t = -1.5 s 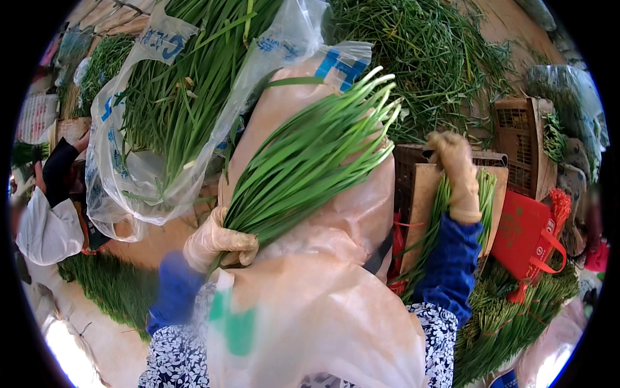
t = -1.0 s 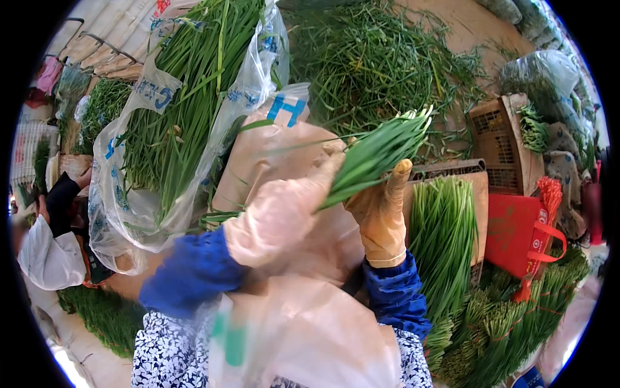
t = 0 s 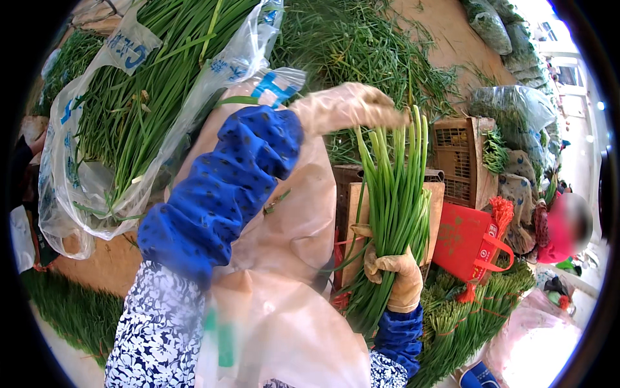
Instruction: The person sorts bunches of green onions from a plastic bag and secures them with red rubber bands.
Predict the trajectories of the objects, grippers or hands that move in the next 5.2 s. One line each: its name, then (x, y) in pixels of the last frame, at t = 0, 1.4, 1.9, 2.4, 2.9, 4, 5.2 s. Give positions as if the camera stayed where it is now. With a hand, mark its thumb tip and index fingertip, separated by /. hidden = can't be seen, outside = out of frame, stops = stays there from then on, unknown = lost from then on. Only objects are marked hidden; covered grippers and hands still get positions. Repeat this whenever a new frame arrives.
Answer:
bunch of green onions: (392, 213) (365, 227) (371, 227) (374, 261) (380, 252) (444, 267) (415, 259)
left hand: (395, 120)/(390, 110) (322, 64)/(327, 68) (388, 153)/(403, 132) (366, 100)/(373, 131) (367, 187)/(385, 164) (428, 200)/(432, 205) (452, 244)/(462, 242)
right hand: (381, 264)/(373, 243) (345, 282)/(338, 252) (342, 283)/(335, 255) (336, 309)/(335, 276) (356, 293)/(345, 264) (419, 276)/(426, 269) (404, 260)/(413, 253)

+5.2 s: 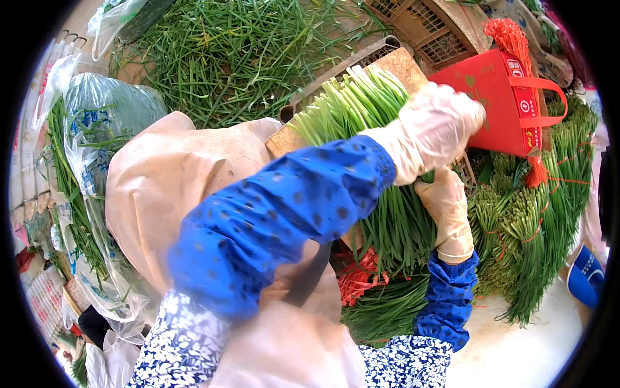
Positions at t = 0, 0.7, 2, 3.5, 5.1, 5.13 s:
bunch of green onions: (426, 175) (426, 170) (385, 171) (402, 175) (388, 171) (387, 171)
red plastic tie: hidden hidden hidden (339, 176) (395, 169) (394, 169)
left hand: (459, 126)/(475, 116) (445, 120)/(446, 118) (415, 111)/(413, 101) (403, 121)/(402, 122) (402, 124)/(397, 116) (401, 124)/(396, 116)
right hand: (419, 181)/(430, 163) (436, 183)/(413, 193) (414, 103)/(417, 99) (347, 190)/(351, 173) (403, 129)/(424, 121) (402, 128)/(421, 121)

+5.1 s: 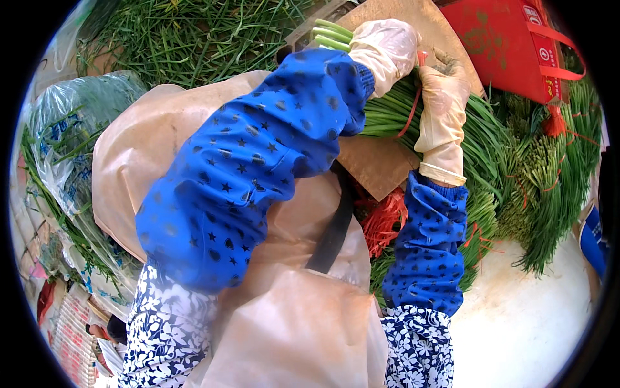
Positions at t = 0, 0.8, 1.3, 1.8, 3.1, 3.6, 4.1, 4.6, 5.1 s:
bunch of green onions: (402, 107) (392, 102) (444, 95) (433, 93) (431, 104) (419, 101) (434, 105) (474, 73) (489, 90)
red plastic tie: (415, 105) (404, 106) (406, 100) (423, 75) hidden (408, 101) hidden hidden hidden
left hand: (412, 54)/(404, 46) (405, 50)/(406, 42) (437, 65)/(436, 55) (388, 97)/(395, 92) (383, 93)/(429, 55) (376, 110)/(422, 43) (408, 133)/(437, 60) (443, 125)/(491, 40) (437, 137)/(491, 57)
right hand: (414, 57)/(433, 50) (400, 55)/(423, 39) (423, 119)/(470, 88) (417, 104)/(462, 80) (418, 110)/(414, 98) (416, 152)/(411, 131) (400, 122)/(399, 102) (470, 102)/(477, 86) (485, 123)/(490, 106)

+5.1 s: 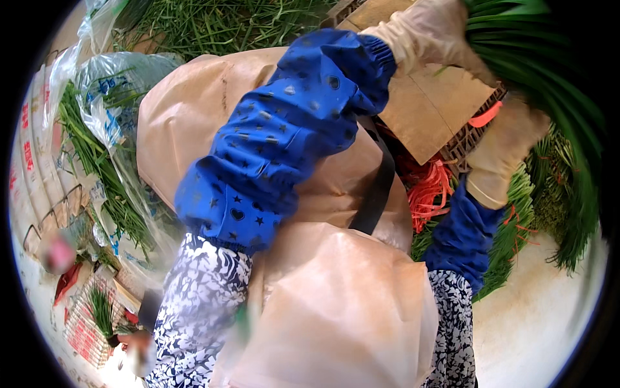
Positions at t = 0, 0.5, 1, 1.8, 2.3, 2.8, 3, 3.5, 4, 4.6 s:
bunch of green onions: (504, 44) (507, 47) (454, 47) (447, 50) (451, 52) (452, 65) (458, 69) (450, 69) (448, 57) (444, 65)
red plastic tie: hidden (471, 48) (442, 41) hidden hidden hidden hidden hidden hidden hidden
left hand: (467, 88)/(501, 18) (497, 72)/outside (396, 67)/(427, 6) (405, 49)/(401, 32) (411, 54)/(429, 27) (433, 84)/(435, 73) (430, 89)/(433, 78) (424, 84)/(437, 70) (430, 84)/(448, 38) (427, 88)/(437, 80)
right hand: (508, 75)/(509, 62) (472, 78)/(467, 69) (447, 73)/(439, 67) (400, 22)/(392, 16) (458, 46)/(451, 43) (462, 70)/(450, 62) (456, 70)/(444, 63) (476, 81)/(462, 80) (481, 36)/(470, 29) (461, 84)/(450, 78)

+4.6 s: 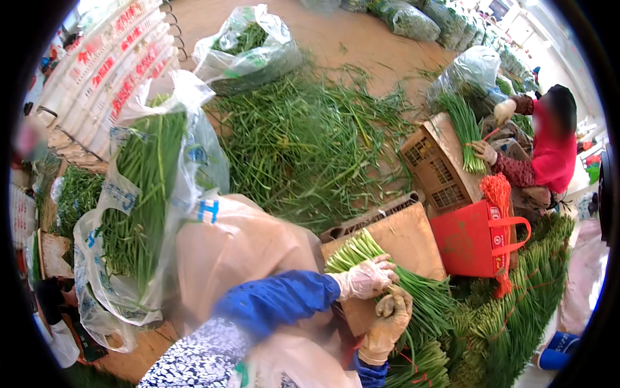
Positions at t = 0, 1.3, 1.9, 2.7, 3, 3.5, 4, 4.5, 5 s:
bunch of green onions: (397, 283) (392, 288) (392, 291) (396, 287) (405, 272) (393, 287) (232, 190) (147, 330) (133, 313)
red plastic tie: hidden hidden (356, 304) (362, 297) (389, 256) (389, 275) (230, 169) (155, 320) (125, 284)
left hand: (381, 293)/(389, 290) (366, 290)/(403, 265) (364, 290)/(405, 266) (368, 284)/(405, 257) (390, 271)/(392, 262) (388, 292)/(386, 284) (147, 217)/(133, 173) (141, 357)/(115, 342) (145, 323)/(127, 316)
right hand: (401, 297)/(396, 293) (367, 311)/(361, 306) (437, 339)/(443, 329) (417, 344)/(426, 338) (382, 309)/(394, 298) (406, 292)/(411, 278) (280, 189)/(274, 163) (143, 309)/(131, 294) (161, 299)/(153, 277)

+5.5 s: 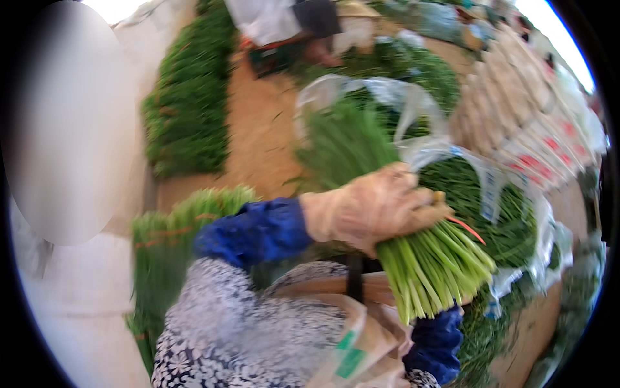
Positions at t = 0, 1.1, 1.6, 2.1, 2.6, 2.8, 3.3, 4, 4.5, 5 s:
bunch of green onions: (392, 209) (449, 363) outside outside outside outside outside outside outside outside
red plastic tie: (463, 226) (443, 348) (414, 385) outside outside outside outside outside outside outside
left hand: (378, 249)/(442, 209) (456, 352)/(464, 344) outside outside outside outside outside outside outside outside
right hand: (396, 237)/(396, 214) (398, 380)/(426, 365) outside outside outside outside outside outside/(243, 386) outside (293, 384)/(290, 385)

